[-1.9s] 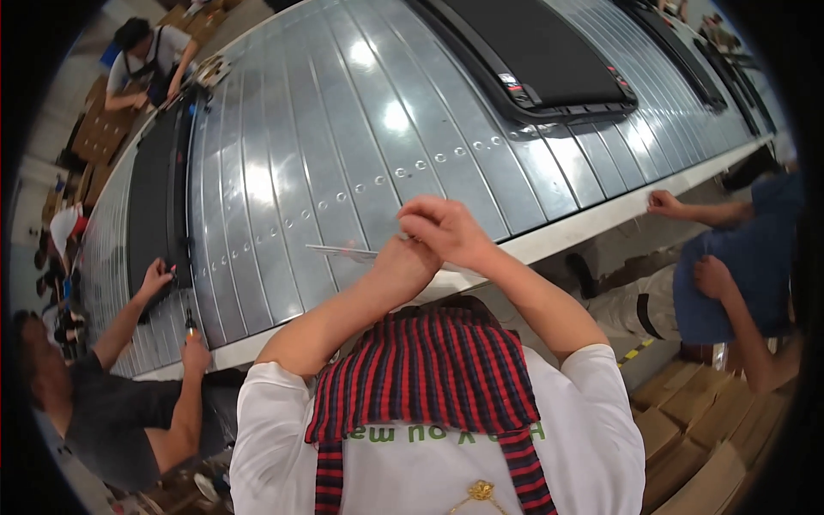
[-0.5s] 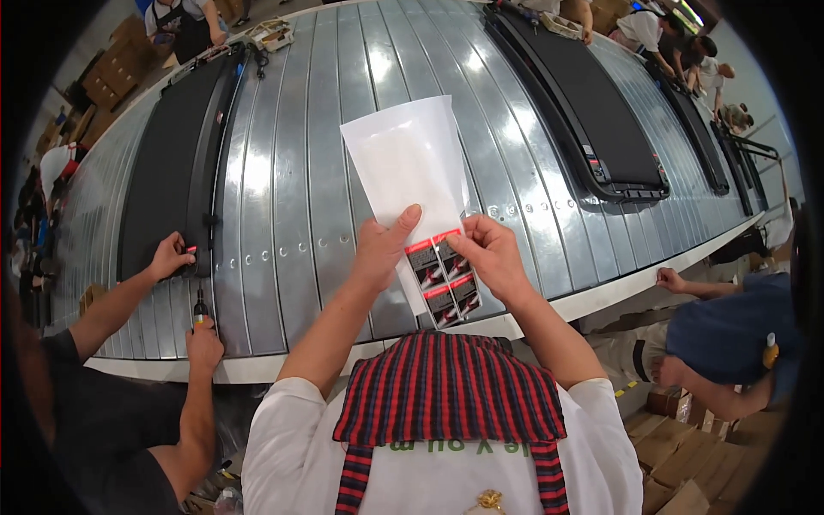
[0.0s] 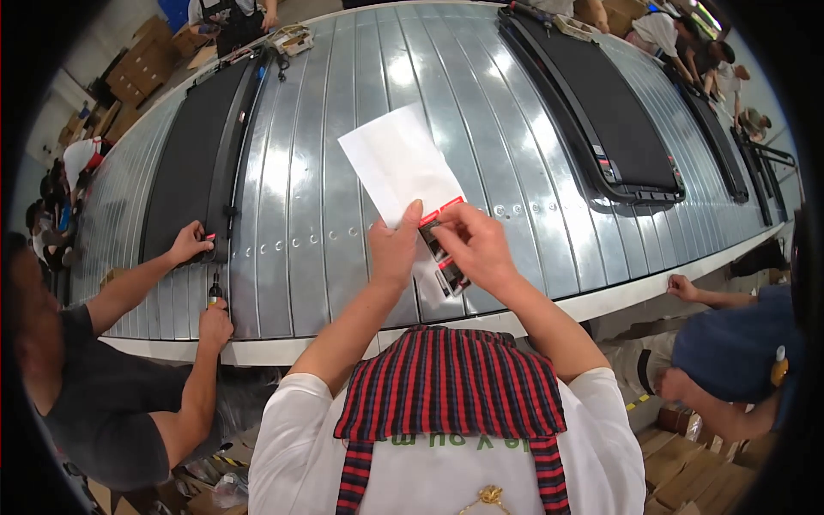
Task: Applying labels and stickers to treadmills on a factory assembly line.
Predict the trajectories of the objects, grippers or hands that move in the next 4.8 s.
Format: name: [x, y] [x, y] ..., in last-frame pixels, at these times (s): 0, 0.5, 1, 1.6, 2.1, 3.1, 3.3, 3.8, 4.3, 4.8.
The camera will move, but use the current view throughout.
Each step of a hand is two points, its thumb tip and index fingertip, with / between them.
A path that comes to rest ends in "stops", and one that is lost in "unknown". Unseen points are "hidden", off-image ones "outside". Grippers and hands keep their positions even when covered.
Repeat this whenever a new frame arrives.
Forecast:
white sticker backing sheets: [409, 193] [428, 205] [427, 192] [431, 199] [500, 207] [537, 191] [568, 195] [547, 206] [571, 225] [556, 235]
red and black warning sticker: [444, 225] [466, 227] hidden hidden hidden [542, 225] [556, 239] [630, 199] [608, 201] [572, 194]
left hand: [416, 200]/[416, 198] [446, 206]/[446, 206] [459, 212]/[458, 209] [468, 218]/[469, 222] [531, 227]/[522, 231] [535, 214]/[536, 205] [557, 228]/[553, 221] [536, 219]/[532, 208] [536, 239]/[534, 231] [532, 249]/[529, 238]
right hand: [438, 234]/[442, 224] [462, 228]/[465, 218] [474, 233]/[476, 226] [477, 231]/[477, 225] [536, 237]/[532, 238] [552, 220]/[552, 212] [563, 240]/[565, 235] [624, 231]/[641, 204] [601, 248]/[613, 196] [582, 235]/[586, 199]

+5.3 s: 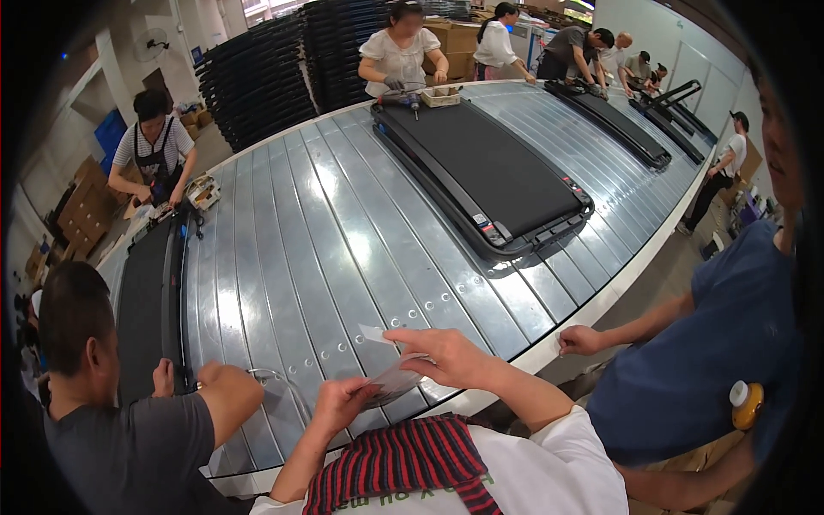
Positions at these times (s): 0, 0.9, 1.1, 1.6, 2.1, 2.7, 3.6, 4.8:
white sticker backing sheets: [393, 381] [347, 411] [334, 418] [283, 444] [251, 454] [253, 453] [222, 465] [191, 419]
red and black warning sticker: [375, 333] [319, 391] [310, 398] [269, 399] [238, 418] [231, 413] [206, 420] [234, 430]
left hand: [377, 390]/[375, 384] [345, 423]/[343, 407] [332, 427]/[334, 415] [273, 451]/[273, 441] [248, 463]/[246, 454] [244, 463]/[243, 455] [216, 466]/[215, 459] [196, 407]/[199, 405]
right hand: [407, 367]/[388, 333] [363, 402]/[327, 388] [353, 412]/[318, 397] [305, 424]/[273, 405] [261, 442]/[238, 420] [259, 442]/[238, 419] [228, 447]/[212, 426] [235, 438]/[238, 441]

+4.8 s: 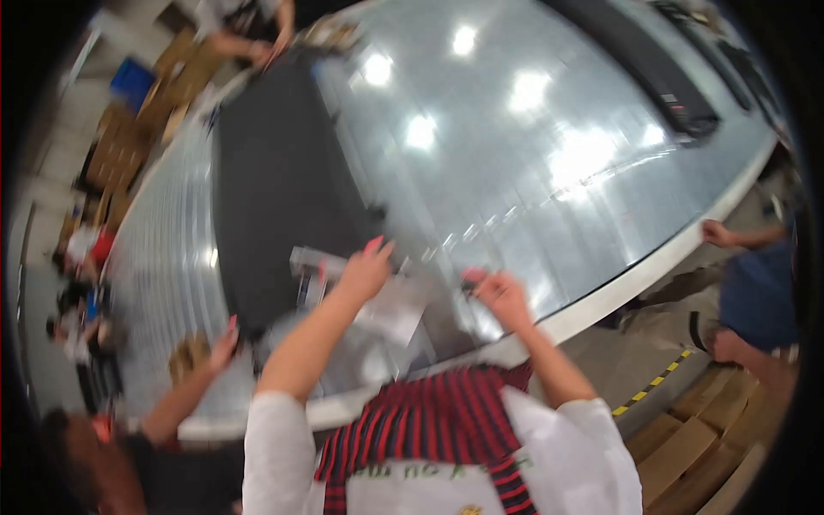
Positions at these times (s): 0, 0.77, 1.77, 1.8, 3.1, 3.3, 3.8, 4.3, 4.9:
white sticker backing sheets: [367, 296] [347, 273] [374, 287] [372, 291] [359, 300] stops
red and black warning sticker: [472, 282] [491, 331] [481, 322] [480, 316] [373, 231] stops
left hand: [378, 275]/[379, 272] [368, 256]/[369, 252] [370, 266]/[371, 263] [375, 264]/[376, 261] [354, 294]/[355, 285] [354, 293]/[356, 283] [358, 289]/[359, 282] [361, 281]/[361, 280] [365, 280]/[366, 280]
right hand: [476, 291]/[477, 296] [491, 337]/[494, 336] [482, 332]/[487, 328] [484, 326]/[489, 321] [374, 226]/[381, 228] [375, 225]/[382, 228] [377, 223]/[382, 226] [380, 222]/[386, 225] [381, 225]/[389, 226]

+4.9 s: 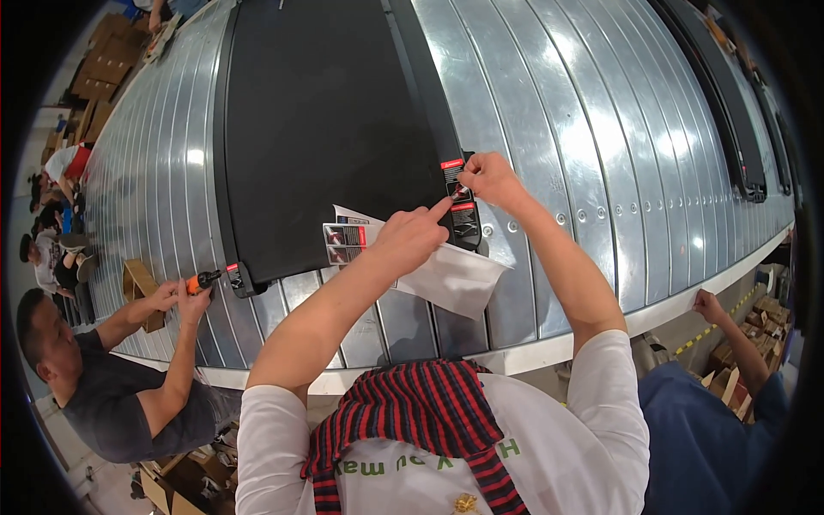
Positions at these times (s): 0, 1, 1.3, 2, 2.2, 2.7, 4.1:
white sticker backing sheets: [420, 267] [380, 325] [353, 383] [303, 371] [302, 366] [274, 379] [262, 358]
left hand: [427, 245]/[428, 244] [365, 340]/[374, 331] [336, 388]/[337, 380] [289, 373]/[289, 370] [288, 367]/[287, 366] [271, 393]/[266, 385] [243, 371]/[243, 360]
right hand: [461, 177]/[468, 180] [466, 169]/[449, 158] unknown

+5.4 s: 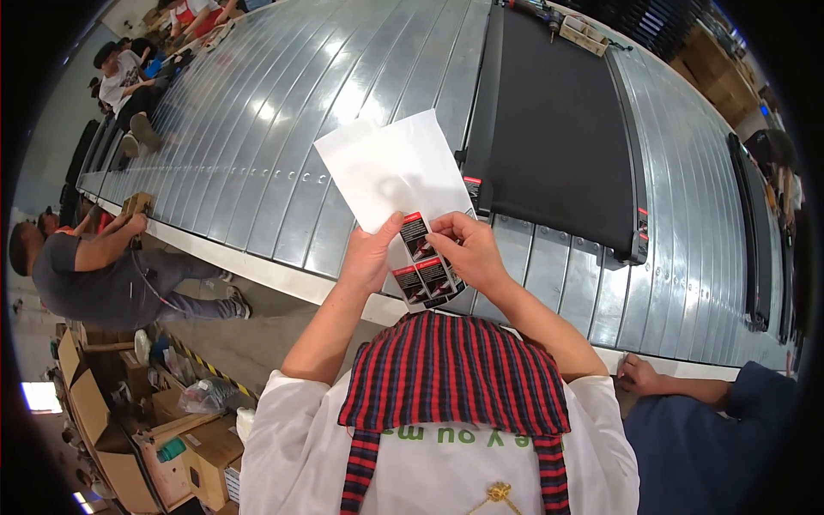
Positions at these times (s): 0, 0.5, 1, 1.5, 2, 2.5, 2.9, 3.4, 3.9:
white sticker backing sheets: [402, 200] [403, 191] [389, 187] [362, 161] [346, 152] [343, 146] [335, 140] [364, 177] [380, 184]
blue QR code sticker: hidden hidden hidden hidden hidden [374, 197] [368, 176] [331, 194] [336, 218]
left hand: [399, 214]/[401, 206] [370, 214]/[387, 206] [384, 216]/[395, 201] [353, 198]/[371, 183] [353, 187]/[371, 182] [341, 183]/[362, 180] [324, 163]/[330, 158] [368, 199]/[368, 198] [364, 227]/[369, 214]
right hand: [429, 236]/[430, 231] [414, 264]/[398, 253] [414, 237]/[420, 214] [402, 228]/[407, 205] [384, 210]/[389, 201] [370, 197]/[370, 192] [378, 179]/[381, 180] [355, 203]/[355, 193] [355, 216]/[352, 208]

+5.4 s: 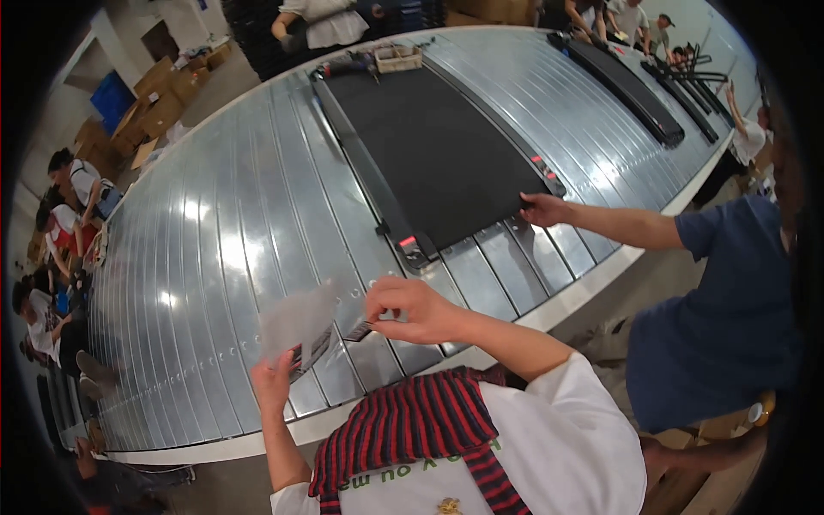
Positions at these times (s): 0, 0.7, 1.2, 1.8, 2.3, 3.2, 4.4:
white sticker backing sheets: [300, 328] [326, 331] [349, 337] [360, 338] [361, 313] [394, 315] [399, 290]
blue QR code sticker: [359, 331] [343, 339] [374, 345] [388, 342] [433, 234] [408, 234] [408, 236]
left hand: [289, 352]/[290, 349] [292, 355]/[291, 350] [315, 354]/[315, 347] [332, 353]/[336, 345] [346, 330]/[350, 325] [377, 305]/[379, 304] [392, 279]/[393, 280]
right hand: [380, 325]/[381, 321] [362, 336]/[362, 332] [394, 345]/[394, 338] [406, 343]/[407, 337] [440, 234]/[444, 235] [414, 232]/[418, 234] [414, 232]/[417, 235]

